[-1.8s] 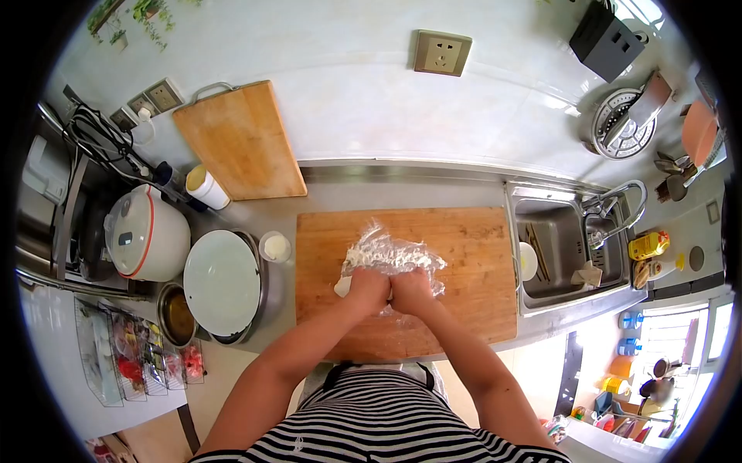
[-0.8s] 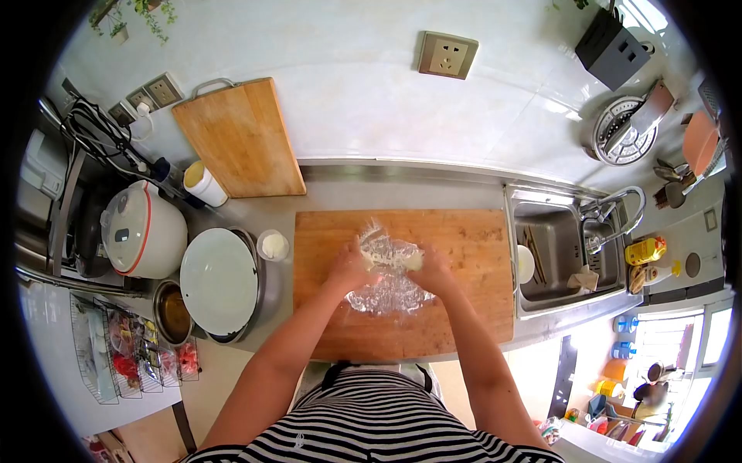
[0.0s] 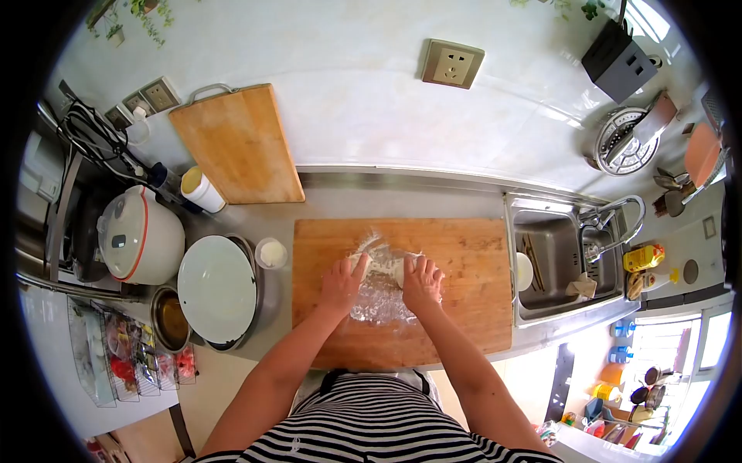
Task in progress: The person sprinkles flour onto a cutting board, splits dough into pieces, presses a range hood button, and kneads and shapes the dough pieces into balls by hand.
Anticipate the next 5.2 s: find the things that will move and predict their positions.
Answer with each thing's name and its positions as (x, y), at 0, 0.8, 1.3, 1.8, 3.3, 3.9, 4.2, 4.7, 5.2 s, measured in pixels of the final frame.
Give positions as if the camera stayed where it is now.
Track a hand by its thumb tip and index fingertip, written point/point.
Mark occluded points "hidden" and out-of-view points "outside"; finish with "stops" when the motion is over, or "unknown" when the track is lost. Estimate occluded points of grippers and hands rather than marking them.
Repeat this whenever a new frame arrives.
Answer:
piece of white dough: (357, 265) (339, 271) stops
piece of white dough: (402, 272) (410, 299) (404, 292) (405, 293) (400, 299) (398, 303) (397, 293) stops
left hand: (351, 280)/(362, 256) (402, 306)/(397, 292) (401, 299)/(396, 289) (402, 305)/(397, 293) (396, 304)/(393, 302) (395, 310)/(394, 303) (390, 305)/(386, 298) stops
right hand: (413, 281)/(411, 259) (426, 285)/(419, 279) (414, 269)/(422, 254) (413, 276)/(419, 262) (407, 273)/(414, 259) (406, 288)/(409, 274) (409, 273)/(418, 258) stops

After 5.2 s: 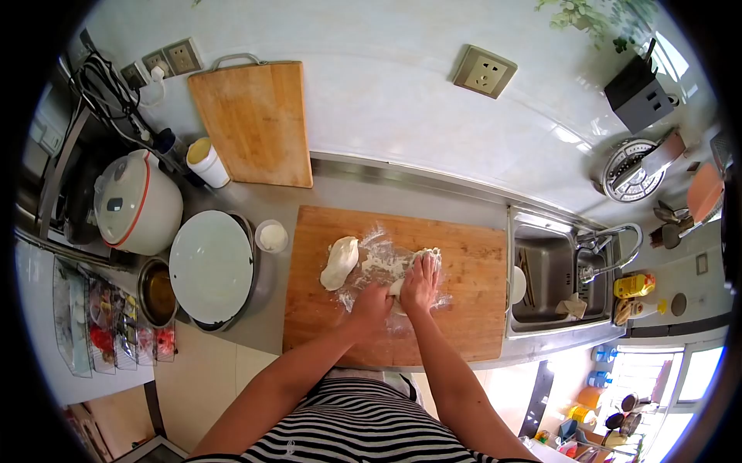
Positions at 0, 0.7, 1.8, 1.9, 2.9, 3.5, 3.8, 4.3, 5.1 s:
left hand: (389, 299)/(387, 297) (405, 317)/(399, 310) (394, 301)/(394, 284) (397, 303)/(397, 285) (398, 301)/(399, 286) (401, 307)/(407, 293) (397, 300)/(402, 280) stops

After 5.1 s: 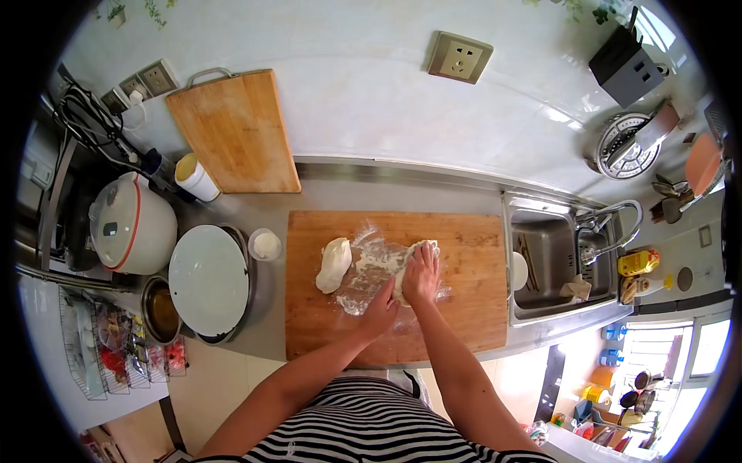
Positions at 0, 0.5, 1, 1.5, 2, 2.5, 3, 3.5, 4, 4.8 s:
left hand: (396, 302)/(395, 279) (396, 301)/(397, 275) (399, 300)/(399, 273) (399, 297)/(405, 274) (396, 303)/(402, 278) (395, 303)/(395, 279) (394, 302)/(395, 280) (391, 295)/(388, 274) (394, 286)/(387, 271) (389, 299)/(402, 296)
right hand: (411, 260)/(418, 248) (413, 255)/(418, 240) (412, 256)/(417, 244) (412, 260)/(414, 249) (407, 271)/(408, 261) (404, 272)/(407, 259) (406, 269)/(410, 254) (406, 263)/(409, 250) (405, 253)/(406, 242) (424, 292)/(418, 282)

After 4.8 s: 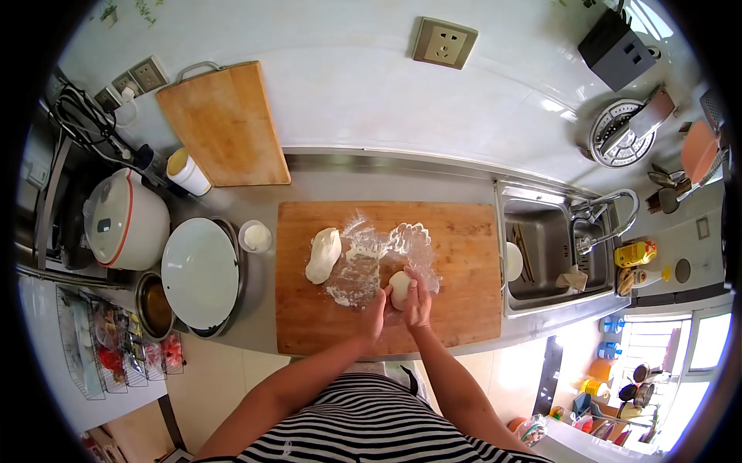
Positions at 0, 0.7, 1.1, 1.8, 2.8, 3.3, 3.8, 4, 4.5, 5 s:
piece of white dough: (323, 255) (323, 255) (323, 255) (323, 255) (323, 255) (326, 250) (359, 273) (356, 274) (373, 278) (365, 287)
piece of white dough: (400, 289) (396, 288) (401, 291) (420, 250) (420, 250) (417, 250) (455, 248) stops
left hand: (379, 288)/(393, 286) (346, 284)/(361, 281) (328, 287)/(344, 285) (325, 292)/(334, 290) (302, 266)/(299, 259) (331, 268)/(310, 248) (348, 292)/(340, 272) (351, 295)/(341, 277) (363, 284)/(366, 267) (364, 291)/(366, 279)
right hand: (414, 282)/(409, 272) (382, 283)/(386, 259) (401, 313)/(405, 272) (429, 243)/(431, 238) (509, 260)/(520, 250) (415, 259)/(421, 236) (431, 254)/(437, 237) (365, 274)/(373, 254) (380, 300)/(372, 287) (371, 277)/(374, 261)

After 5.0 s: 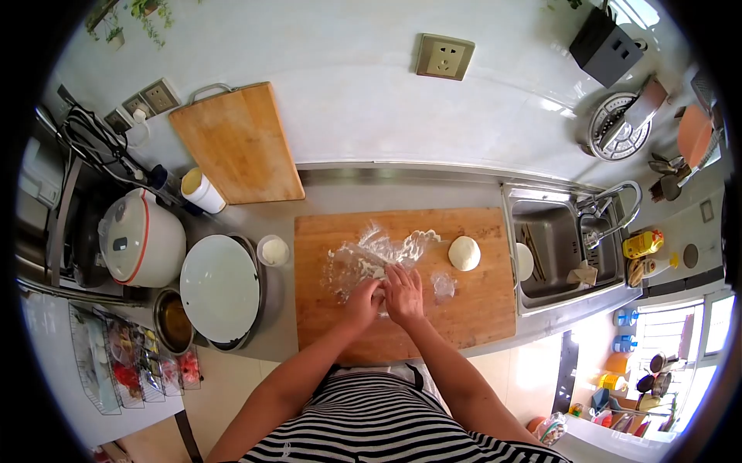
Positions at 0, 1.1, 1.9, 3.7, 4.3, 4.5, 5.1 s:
piece of white dough: (383, 294) (405, 305) hidden hidden (392, 295) stops
left hand: (382, 298)/(383, 286) (395, 317)/(405, 324) unknown
right hand: (388, 284)/(390, 269) (416, 348)/(421, 336) unknown

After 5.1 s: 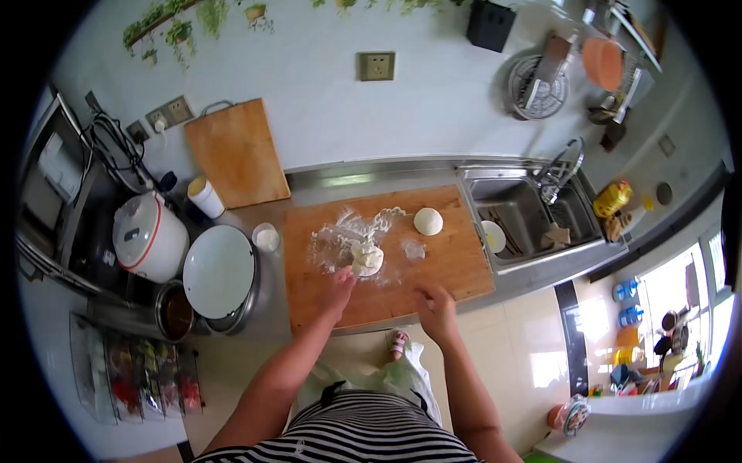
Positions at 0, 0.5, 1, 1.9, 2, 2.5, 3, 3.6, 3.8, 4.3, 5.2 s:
piece of white dough: (366, 258) (368, 262) (368, 266) (383, 270) (379, 268) (379, 269) (379, 270) (385, 270) stops
left hand: (353, 279)/(351, 272) (367, 260)/(360, 256) (373, 276)/(359, 260) (381, 281)/(380, 270) (378, 275)/(374, 266) (372, 275)/(368, 271) (374, 281)/(372, 278) (384, 287)/(380, 275) (372, 269)/(370, 267) (383, 276)/(381, 270) (386, 280)/(385, 271)
right hand: (421, 297)/(419, 289) (377, 246)/(375, 241) (374, 246)/(376, 236) (386, 259)/(388, 249) (383, 247)/(386, 235) (383, 246)/(389, 234) (380, 249)/(385, 239) (388, 262)/(390, 249) (384, 243)/(389, 232) (386, 245)/(392, 238) (385, 252)/(389, 244)

